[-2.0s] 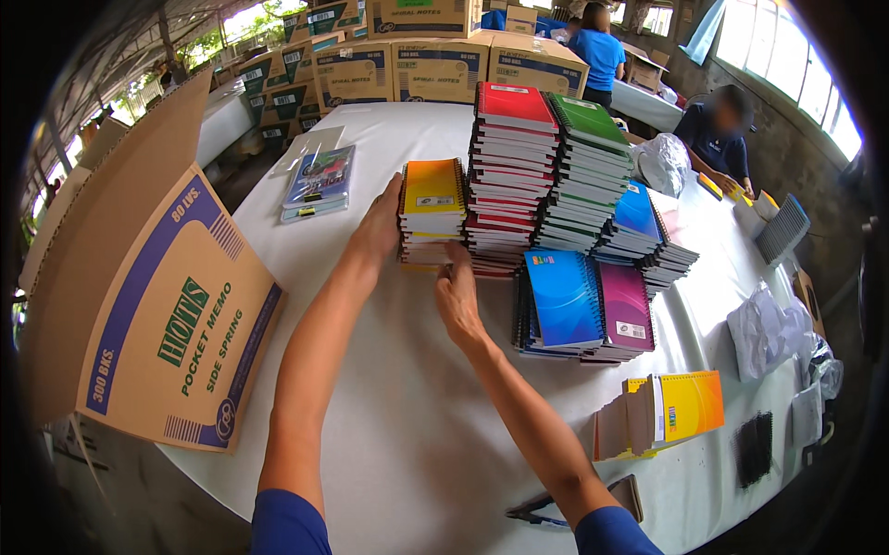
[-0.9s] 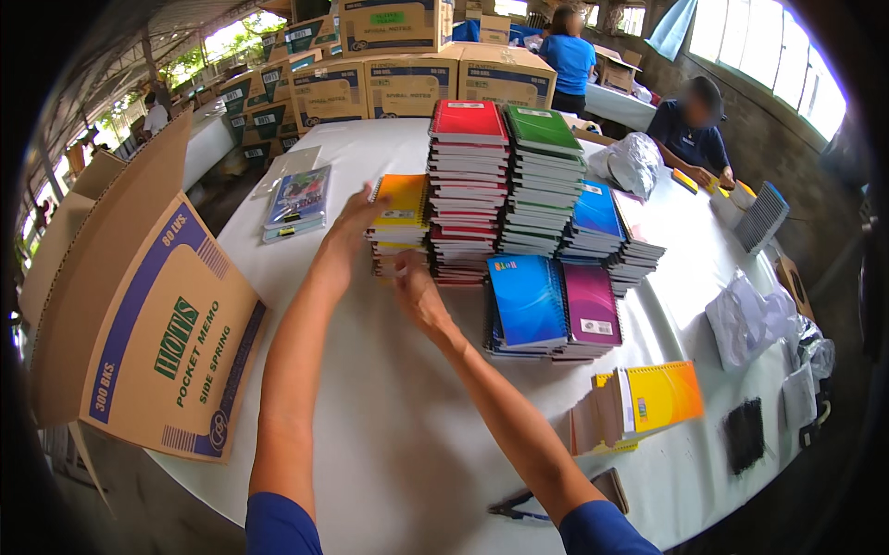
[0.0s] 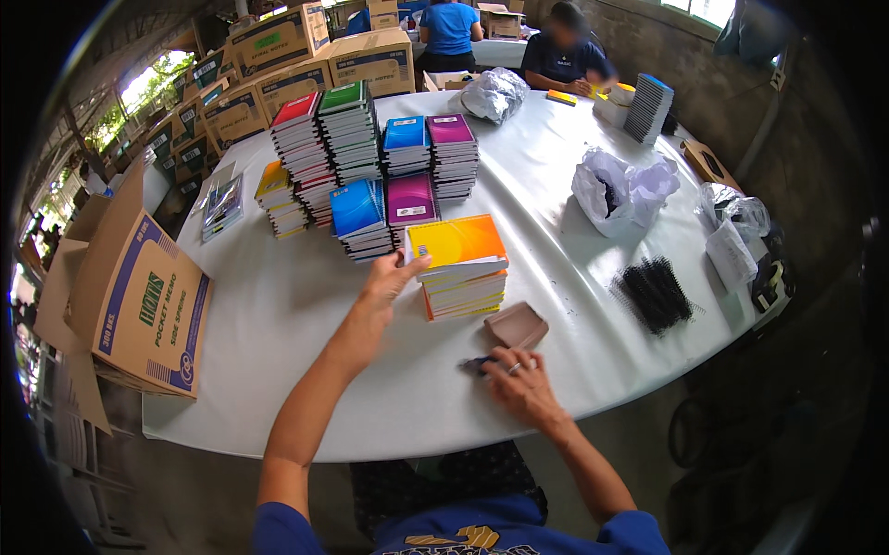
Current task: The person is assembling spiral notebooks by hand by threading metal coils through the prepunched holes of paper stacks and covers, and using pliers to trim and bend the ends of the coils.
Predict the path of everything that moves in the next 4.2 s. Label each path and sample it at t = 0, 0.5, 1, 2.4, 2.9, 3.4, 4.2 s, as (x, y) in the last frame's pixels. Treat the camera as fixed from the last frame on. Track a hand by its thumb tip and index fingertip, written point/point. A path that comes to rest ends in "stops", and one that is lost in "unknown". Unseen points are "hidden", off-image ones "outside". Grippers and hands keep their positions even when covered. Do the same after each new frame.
yellow-orange notebook: (456, 241) (435, 235) (419, 393) (440, 391) (431, 393) (427, 403) (434, 379)
blue-handled pliers: (486, 366) (522, 355) stops
brown curved rubber pad: (517, 326) (517, 326) (517, 326) (517, 326) (517, 326) (521, 322) (471, 356)
left hand: (429, 253)/(412, 242) (404, 256)/(407, 242) (412, 404)/(368, 349) (449, 395)/(456, 355) (450, 393)/(455, 350) (456, 417)/(459, 388) (437, 387)/(430, 342)
right hand: (494, 383)/(487, 366) (506, 277)/(521, 245) (439, 393)/(441, 377) (473, 389)/(463, 375) (476, 390)/(473, 372) (501, 363)/(493, 352) (496, 364)/(472, 355)

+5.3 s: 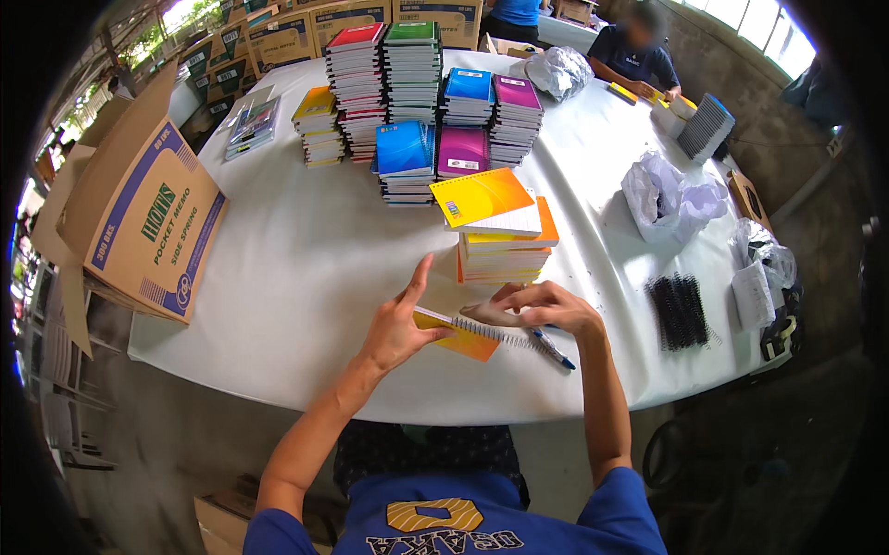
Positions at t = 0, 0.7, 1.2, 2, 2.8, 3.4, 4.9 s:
yellow-orange notebook: (456, 334) (455, 339) (457, 340) (429, 309) (374, 302) stops
yellow-orange notebook: (483, 198) (483, 198) (483, 198) (483, 198) (483, 198) (478, 196) (453, 351)
blue-handled pliers: (549, 345) (549, 345) (549, 345) (442, 363) (538, 351) stops
brown curved rubber pad: (495, 314) (471, 319) (558, 288) (595, 292) stops
black spiral coil: (497, 334) (481, 342) (461, 326) (441, 312) (390, 303) stops
left hand: (451, 334)/(434, 255) (447, 336)/(418, 271) (447, 336)/(451, 295) (434, 337)/(424, 298) (434, 193)/(414, 174) (462, 197)/(455, 205) (433, 357)/(399, 294)
right hand: (515, 327)/(493, 313) (501, 326)/(476, 318) (576, 310)/(574, 290) (444, 379)/(442, 348) (565, 218)/(565, 225) (528, 205)/(532, 203) (473, 359)/(490, 340)

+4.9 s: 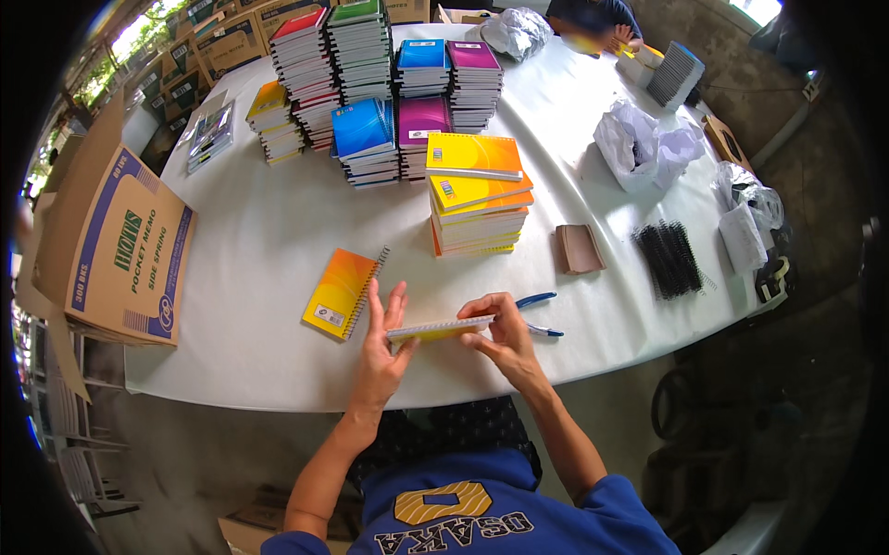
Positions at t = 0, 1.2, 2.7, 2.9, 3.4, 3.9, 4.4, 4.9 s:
brown curved rubber pad: (579, 248) (579, 248) (579, 248) (583, 249) (483, 304) (473, 299) (452, 300) (429, 296)
black spiral coil: hidden hidden (514, 344) (521, 347) (501, 324) (481, 326) (463, 319) (437, 318)
left hand: (420, 339)/(376, 280) (458, 335)/(461, 287) (472, 363)/(483, 327) (470, 352)/(480, 298) (445, 338)/(442, 284) (436, 334)/(433, 280) (428, 321)/(383, 255) (427, 326)/(395, 267)
right hand: (461, 336)/(476, 314) (652, 241)/(655, 232) (552, 290)/(535, 277) (584, 271)/(567, 245) (500, 312)/(477, 298) (495, 308)/(465, 301) (488, 292)/(455, 287) (445, 304)/(439, 294)

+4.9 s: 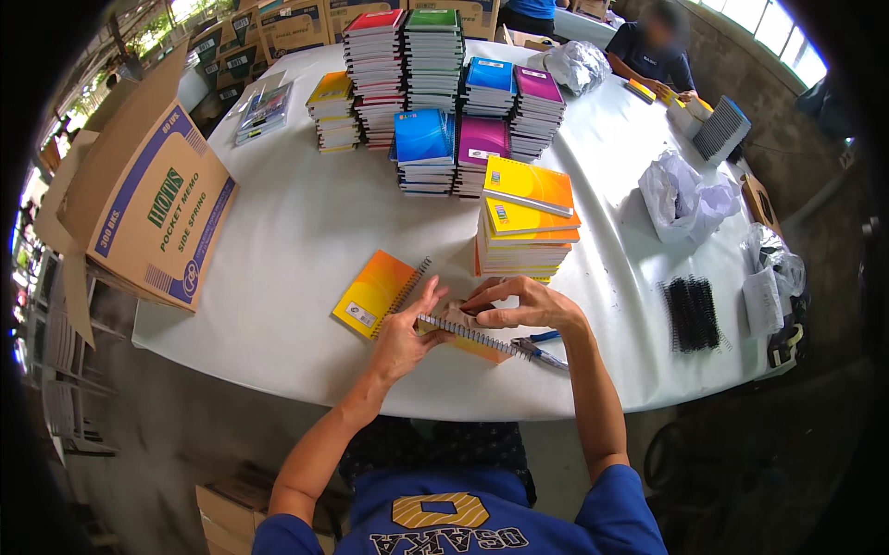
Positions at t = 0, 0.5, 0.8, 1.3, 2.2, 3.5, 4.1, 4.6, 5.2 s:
yellow-orange notebook: (465, 339) (475, 316) (479, 316) (469, 317) (378, 289) (368, 291) stops
yellow-orange notebook: (528, 186) (528, 186) (528, 186) (528, 186) (528, 186) (455, 345) stops
blue-handled pliers: (539, 348) (533, 345) (543, 352) (488, 376) (531, 345) stops
brown curved rubber pad: (469, 314) (580, 306) stops
black spiral coil: (475, 336) (480, 315) (485, 314) (488, 320) (355, 278) (345, 283) stops
black spiral coil: hidden hidden hidden hidden hidden hidden hidden (659, 297) (524, 352)
left hand: (456, 341)/(435, 277) (457, 342)/(454, 297) (463, 341)/(463, 299) (445, 347)/(477, 311) (360, 299)/(359, 265) (445, 346)/(401, 278) (492, 356)/(500, 311) stops
right hand: (481, 323)/(474, 312) (539, 363)/(542, 332) (528, 361)/(541, 339) (477, 380)/(488, 362) (388, 342)/(376, 327) (473, 355)/(480, 343) (665, 298)/(669, 296) (659, 285)/(662, 279) (524, 357)/(516, 342)

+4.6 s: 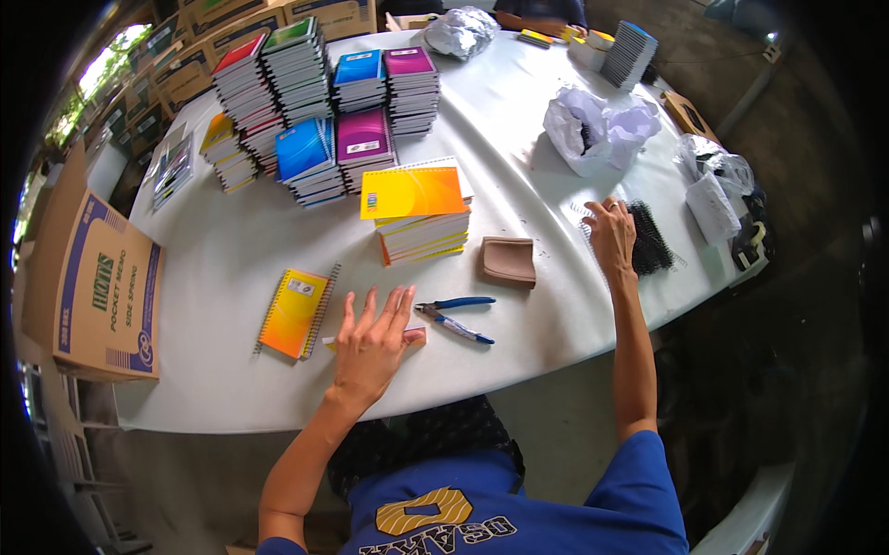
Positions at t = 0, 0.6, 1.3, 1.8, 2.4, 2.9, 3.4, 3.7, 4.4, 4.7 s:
yellow-orange notebook: (386, 337) (385, 338) (389, 356) (382, 349) (383, 334) (380, 321) (389, 315) (393, 315) (401, 316) (404, 319)
brown curved rubber pad: (508, 261) (508, 261) (502, 258) (442, 320) (423, 311) (418, 297) (424, 288) (418, 297) (396, 293) (514, 244)
black spiral coil: (588, 230) (445, 327) (472, 355) (461, 337) (438, 334) (410, 320) (410, 310) (409, 315) (380, 313) (378, 318)
left hand: (416, 337)/(408, 287) (418, 338)/(412, 287) (425, 364)/(439, 337) (403, 361)/(396, 305) (404, 345)/(389, 282) (377, 335)/(366, 279) (383, 319)/(341, 257) (385, 314)/(345, 258) (386, 321)/(347, 262) (379, 326)/(389, 290)
right hand: (584, 218)/(586, 212) (452, 331)/(439, 320) (479, 288)/(505, 258) (454, 332)/(431, 319) (441, 322)/(423, 310) (434, 302)/(413, 295) (442, 296)/(413, 294) (431, 302)/(415, 297) (404, 296)/(396, 290) (517, 266)/(511, 248)

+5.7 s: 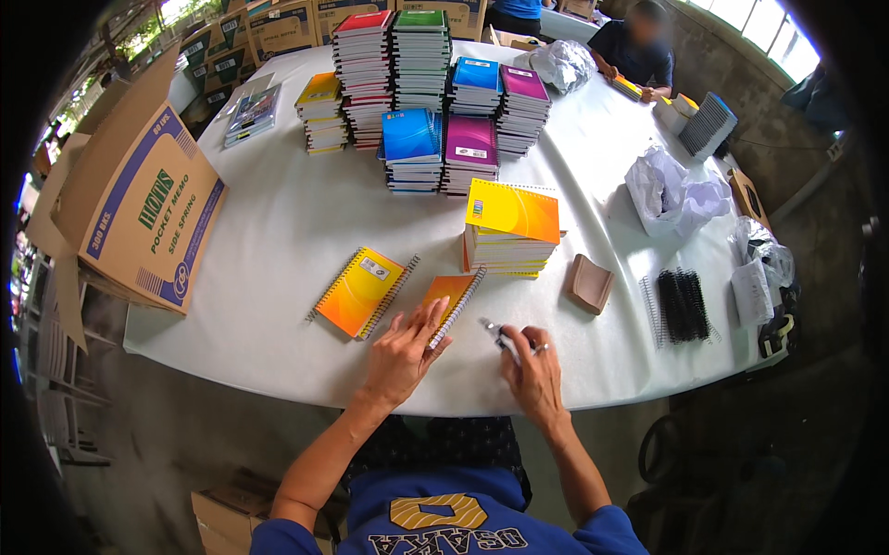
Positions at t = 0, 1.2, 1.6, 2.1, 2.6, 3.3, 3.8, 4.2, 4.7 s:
yellow-orange notebook: (447, 304) (379, 287) (352, 290) stops
yellow-orange notebook: (514, 211) (514, 212) (528, 221) (449, 342) (471, 343) (460, 344) (466, 343) (466, 341) (452, 343)
blue-handled pliers: (501, 340) (528, 316) stops
black spiral coil: (457, 307) (390, 295) (416, 292) stops
black spiral coil: hidden hidden hidden hidden hidden (662, 286) (541, 337) (543, 341) (538, 353)
left hand: (453, 342)/(447, 299) (390, 312)/(389, 251) (441, 282)/(404, 210) (435, 347)/(412, 283) (468, 354)/(491, 314) (475, 354)/(494, 310) (477, 346)/(489, 304) (477, 346)/(496, 307) (488, 360)/(505, 322)
right hand: (507, 356)/(513, 325) (542, 192)/(570, 193) (576, 218)/(582, 216) (465, 352)/(470, 345) (479, 351)/(490, 325) (663, 286)/(664, 280) (512, 335)/(511, 326) (514, 337)/(511, 331) (520, 360)/(507, 355)

